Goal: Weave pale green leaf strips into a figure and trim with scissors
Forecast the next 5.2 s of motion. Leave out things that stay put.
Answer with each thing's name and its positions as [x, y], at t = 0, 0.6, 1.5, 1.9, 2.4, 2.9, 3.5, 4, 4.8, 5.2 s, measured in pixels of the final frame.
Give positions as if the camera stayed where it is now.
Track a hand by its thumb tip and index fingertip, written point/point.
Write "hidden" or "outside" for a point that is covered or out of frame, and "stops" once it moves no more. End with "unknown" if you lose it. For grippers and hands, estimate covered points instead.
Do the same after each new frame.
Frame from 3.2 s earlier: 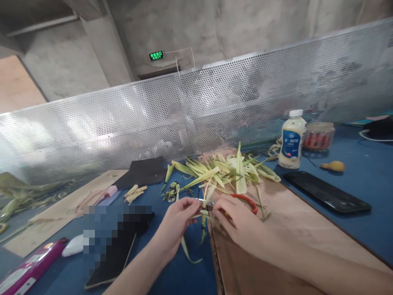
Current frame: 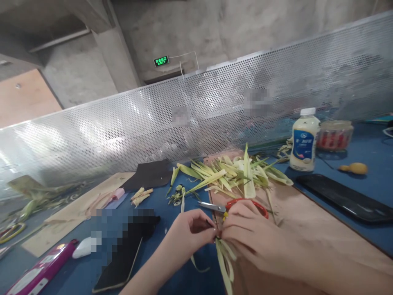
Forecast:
pale green woven leaf figure: [219, 239] [218, 244] [219, 245] [218, 238] [218, 240] [220, 243] [221, 235] [222, 234] [217, 224] [215, 219]
left hand: [219, 233]/[216, 232] [220, 239]/[217, 241] [219, 243]/[221, 249] [219, 235]/[218, 239] [218, 232]/[217, 236] [220, 230]/[217, 233] [221, 230]/[222, 234] [218, 227]/[224, 233] [213, 218]/[215, 223] [210, 214]/[211, 217]
right hand: [233, 237]/[225, 242] [229, 232]/[220, 238] [228, 233]/[230, 244] [227, 232]/[224, 234] [226, 234]/[227, 241] [225, 236]/[225, 243] [229, 235]/[219, 234] [228, 229]/[219, 232] [222, 221]/[225, 232] [225, 219]/[228, 229]

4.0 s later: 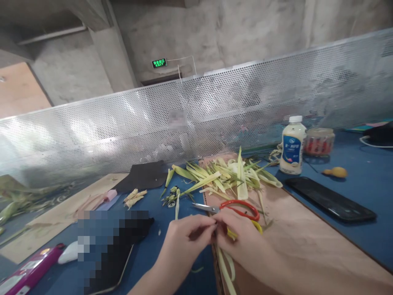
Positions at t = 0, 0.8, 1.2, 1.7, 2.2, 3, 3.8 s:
pale green woven leaf figure: [216, 234] [211, 224] [209, 219] [207, 216] [205, 217] [202, 219] [207, 220]
left hand: [212, 227]/[217, 233] [208, 218]/[209, 223] [205, 214]/[205, 217] [199, 208]/[198, 212] [197, 206]/[194, 212] [192, 205]/[191, 213] [202, 210]/[200, 213]
right hand: [221, 229]/[213, 232] [216, 221]/[219, 231] [218, 219]/[221, 229] [220, 220]/[222, 228] [219, 224]/[224, 234] [224, 236]/[230, 246] [215, 225]/[215, 230]

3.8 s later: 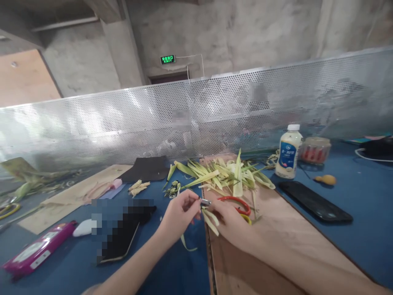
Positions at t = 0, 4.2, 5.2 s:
pale green woven leaf figure: [204, 210] [202, 189] [203, 184]
left hand: [201, 200]/[199, 203] [198, 183]/[199, 180] [195, 180]/[197, 177]
right hand: [211, 214]/[211, 219] [203, 190]/[203, 187] [209, 180]/[209, 179]

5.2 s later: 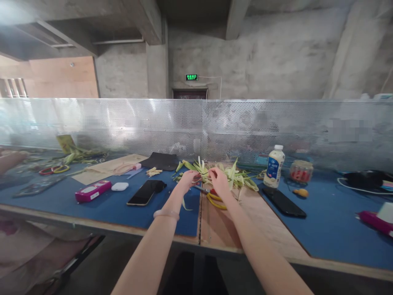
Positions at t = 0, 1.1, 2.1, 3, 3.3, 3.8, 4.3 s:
pale green woven leaf figure: [203, 175] [204, 183] stops
left hand: [198, 171]/[200, 170] [204, 180]/[203, 179] [206, 183]/[206, 183] stops
right hand: [208, 171]/[208, 171] [204, 180]/[204, 180] [206, 180]/[206, 179] [205, 181]/[205, 179] [206, 180]/[206, 179] [205, 183]/[205, 182] [204, 184]/[205, 183]

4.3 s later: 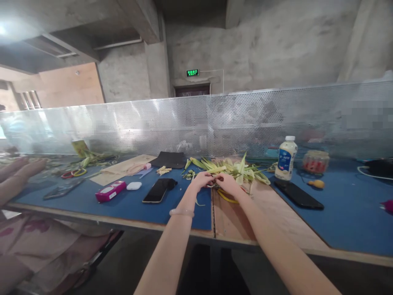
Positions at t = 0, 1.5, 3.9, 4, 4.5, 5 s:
pale green woven leaf figure: [214, 179] [215, 178] [214, 179] [214, 179] [215, 172] [214, 170]
right hand: [214, 180]/[215, 179] [216, 176]/[217, 175] [216, 177]/[216, 177] [216, 177]/[216, 176] [217, 174]/[217, 173] [217, 171]/[218, 170]

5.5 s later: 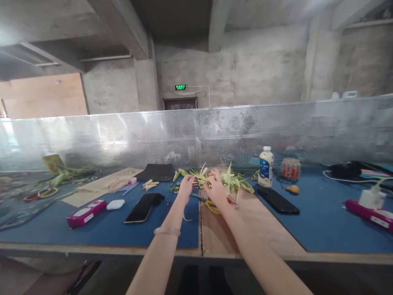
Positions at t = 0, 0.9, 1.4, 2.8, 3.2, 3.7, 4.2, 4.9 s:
pale green woven leaf figure: [200, 179] [203, 181] [204, 184] [207, 182] [206, 187] [204, 185] [204, 187] [201, 188]
left hand: [196, 176]/[197, 175] [199, 178]/[201, 177] [201, 181]/[202, 181] [205, 185]/[206, 182] [205, 186]/[206, 183] [202, 183]/[202, 181] [204, 185]/[205, 184] [201, 186]/[202, 184]

